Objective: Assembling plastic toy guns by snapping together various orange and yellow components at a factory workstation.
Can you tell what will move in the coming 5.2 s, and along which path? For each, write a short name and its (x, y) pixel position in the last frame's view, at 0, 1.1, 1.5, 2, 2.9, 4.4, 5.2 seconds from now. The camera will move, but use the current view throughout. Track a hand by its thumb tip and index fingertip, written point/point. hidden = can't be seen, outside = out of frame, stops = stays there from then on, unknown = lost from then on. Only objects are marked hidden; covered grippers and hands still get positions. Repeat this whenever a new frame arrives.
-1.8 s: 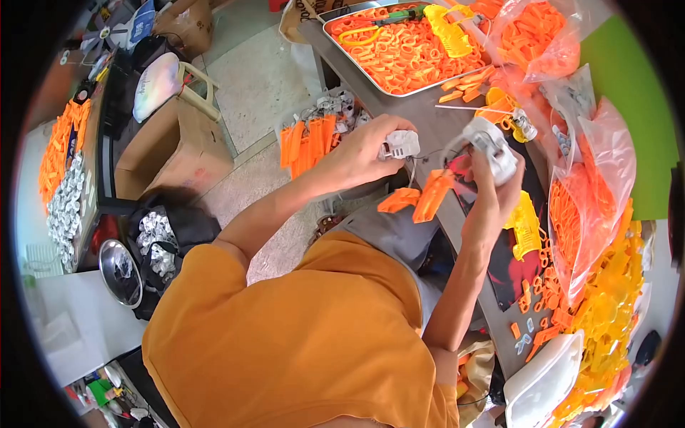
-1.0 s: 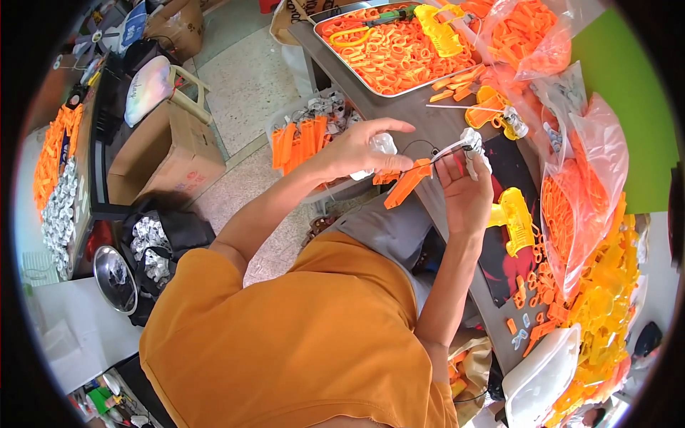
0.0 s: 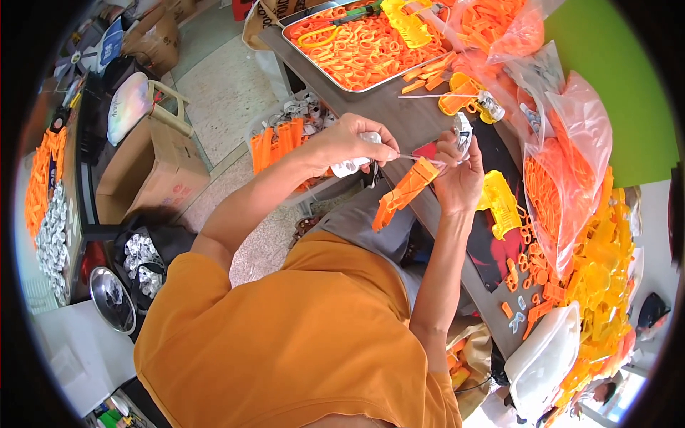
white wired motor mechanism: (358, 155) (328, 116) (334, 112) (338, 111) (327, 100) (350, 90) (331, 125)
white wired motor mechanism: (462, 134) (487, 136) (495, 139) (490, 137) (488, 144) (451, 169) (459, 158)
orange battery holder: (413, 182) (361, 144) (365, 151) (363, 153) (378, 148) (444, 127) (444, 127)
orange battery holder: (385, 212) (404, 122) (416, 123) (414, 121) (422, 120) (403, 105) (403, 105)
left hand: (394, 158)/(393, 155) (363, 86)/(366, 93) (372, 84)/(374, 91) (376, 83)/(377, 91) (356, 69)/(360, 79) (364, 100)/(372, 81) (340, 112)/(349, 102)
right hand: (474, 141)/(458, 126) (475, 138)/(495, 130) (482, 141)/(499, 133) (486, 141)/(488, 130) (477, 148)/(495, 141) (445, 188)/(456, 161) (376, 132)/(375, 117)

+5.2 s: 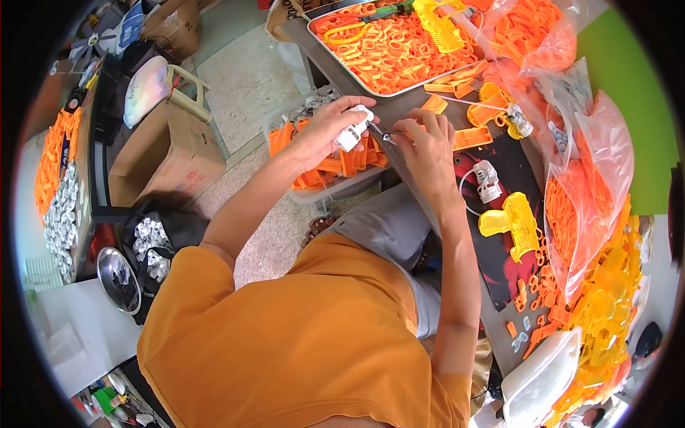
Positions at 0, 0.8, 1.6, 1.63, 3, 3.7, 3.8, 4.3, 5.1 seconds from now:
white wired motor mechanism: (354, 127) (352, 131) (371, 127) (371, 127) (366, 142) (362, 167) (362, 168) (364, 163) (421, 73)
white wired motor mechanism: (487, 181) (487, 181) (487, 181) (487, 181) (487, 181) (487, 181) (487, 181) (487, 181) (508, 178)
orange battery holder: (471, 138) (453, 134) (505, 143) (507, 144) (510, 149) (489, 222) (484, 229) (486, 227) (562, 168)
orange battery holder: (433, 105) (433, 105) (433, 105) (433, 105) (433, 105) (433, 105) (433, 105) (433, 105) (454, 111)
left hand: (364, 114)/(374, 104) (367, 132)/(371, 120) (391, 128)/(391, 113) (391, 130)/(392, 114) (372, 121)/(389, 122) (373, 153)/(382, 148) (375, 156)/(382, 149) (380, 179)/(385, 146) (427, 94)/(438, 58)
right hand: (399, 139)/(400, 122) (474, 137)/(458, 113) (520, 148)/(523, 138) (522, 151)/(525, 140) (525, 158)/(529, 146) (502, 236)/(507, 224) (495, 247)/(502, 233) (502, 245)/(507, 228) (581, 186)/(586, 172)

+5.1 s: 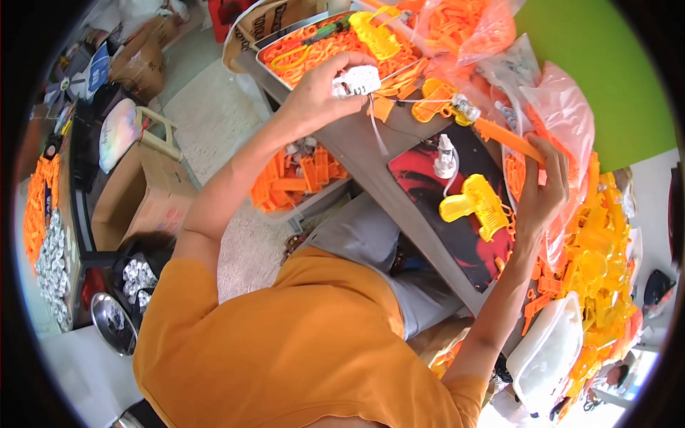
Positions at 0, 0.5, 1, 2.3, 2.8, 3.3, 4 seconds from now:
white wired motor mechanism: (356, 82) outside outside outside outside (521, 4) (661, 202)
white wired motor mechanism: (445, 157) (516, 121) (552, 131) (582, 163) (575, 160) (596, 213) (612, 339)
orange battery holder: (510, 140) (578, 107) (612, 115) (625, 141) (621, 142) (638, 174) (623, 368)
orange battery holder: (381, 108) (395, 95) (426, 74) (468, 77) (460, 83) (498, 100) (623, 239)
left hand: (364, 100)/(370, 66) (427, 17)/outside outside (516, 3)/outside (507, 11)/outside (518, 6)/outside (659, 216)/(670, 199)
right hand: (532, 153)/(534, 138) (605, 124)/(610, 111) (640, 141)/(645, 127) (650, 168)/(655, 158) (645, 165)/(651, 155) (657, 225)/(665, 229) unknown

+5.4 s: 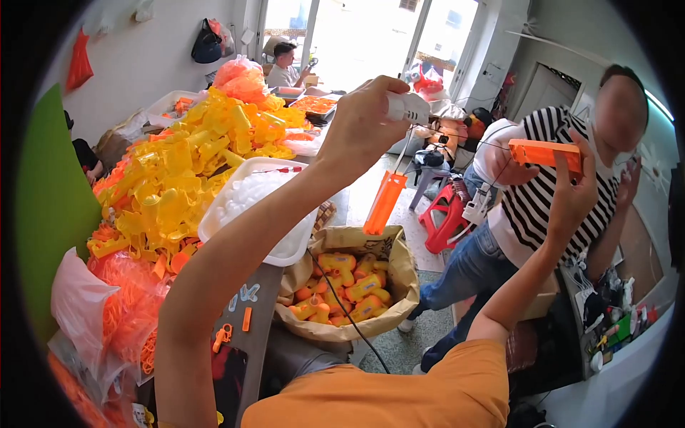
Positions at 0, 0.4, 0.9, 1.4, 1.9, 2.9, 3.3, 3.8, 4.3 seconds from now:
white wired motor mechanism: (407, 108) (401, 105) (418, 79) (423, 39) (440, 40) (448, 67) (472, 102) stops
white wired motor mechanism: (478, 204) (480, 208) (486, 143) (475, 103) hidden hidden hidden hidden hidden
orange battery holder: (545, 154) (553, 156) (529, 56) stops
orange battery holder: (384, 202) (383, 187) (409, 191) (405, 159) (403, 139) (448, 173) (481, 167) stops
left hand: (406, 123)/(405, 89) (402, 121)/(397, 91) (422, 96)/(409, 68) (432, 64)/(417, 33) (442, 64)/(425, 32) (458, 86)/(437, 58) (422, 91)/(407, 65) (377, 100)/(370, 81) (329, 188)/(325, 167)
right hand: (563, 152)/(572, 134) (568, 156)/(577, 136) (583, 133)/(595, 116) (569, 194)/(580, 179) (459, 84)/(471, 63) (437, 225)/(445, 224) (418, 227)/(422, 223) (406, 221)/(408, 214) (356, 224)/(356, 219)

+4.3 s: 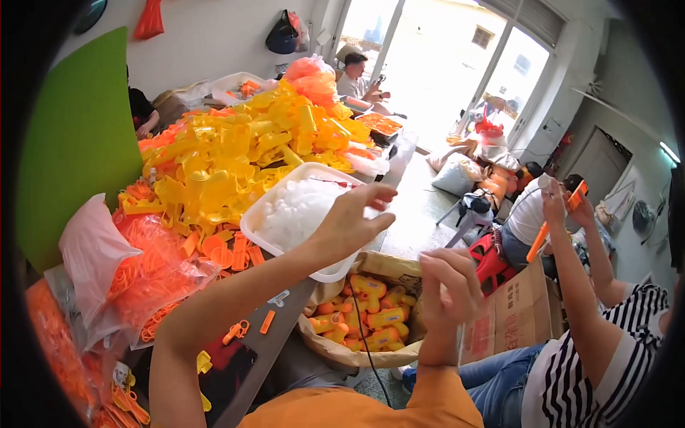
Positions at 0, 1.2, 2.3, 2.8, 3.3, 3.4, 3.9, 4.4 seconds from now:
white wired motor mechanism: hidden hidden hidden outside outside outside outside (213, 417)
left hand: (388, 217)/(387, 194) (204, 425)/(198, 419) outside outside outside unknown
right hand: (414, 261)/(417, 258) (219, 354)/(211, 354) (207, 340)/(199, 335) (207, 340)/(200, 337) (208, 340)/(200, 337) (208, 347)/(200, 344) outside (189, 414)/(187, 408)

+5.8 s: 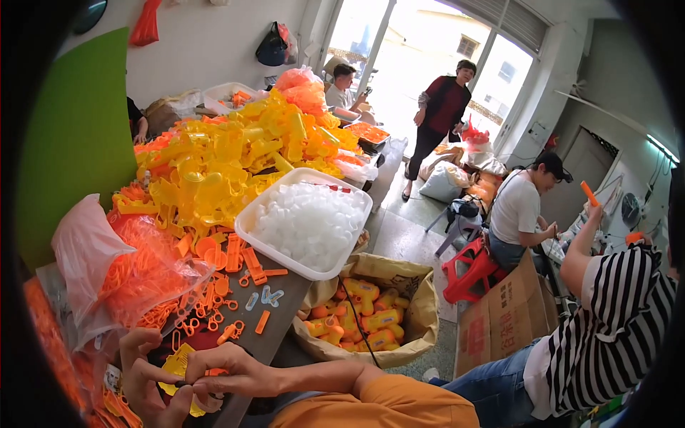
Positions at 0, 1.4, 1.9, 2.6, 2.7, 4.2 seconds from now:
white wired motor mechanism: (209, 400) (253, 366) (257, 371) (263, 348) (282, 337) (217, 373)
left hand: (188, 389)/(169, 382) outside outside/(514, 423) (264, 417)/(299, 405) (240, 416)/(263, 404) (169, 384)/(156, 377)
right hand: (197, 388)/(195, 388) (237, 327)/(235, 337) (234, 331)/(237, 341) (273, 302)/(280, 315) (275, 296)/(280, 310) (189, 371)/(191, 365)

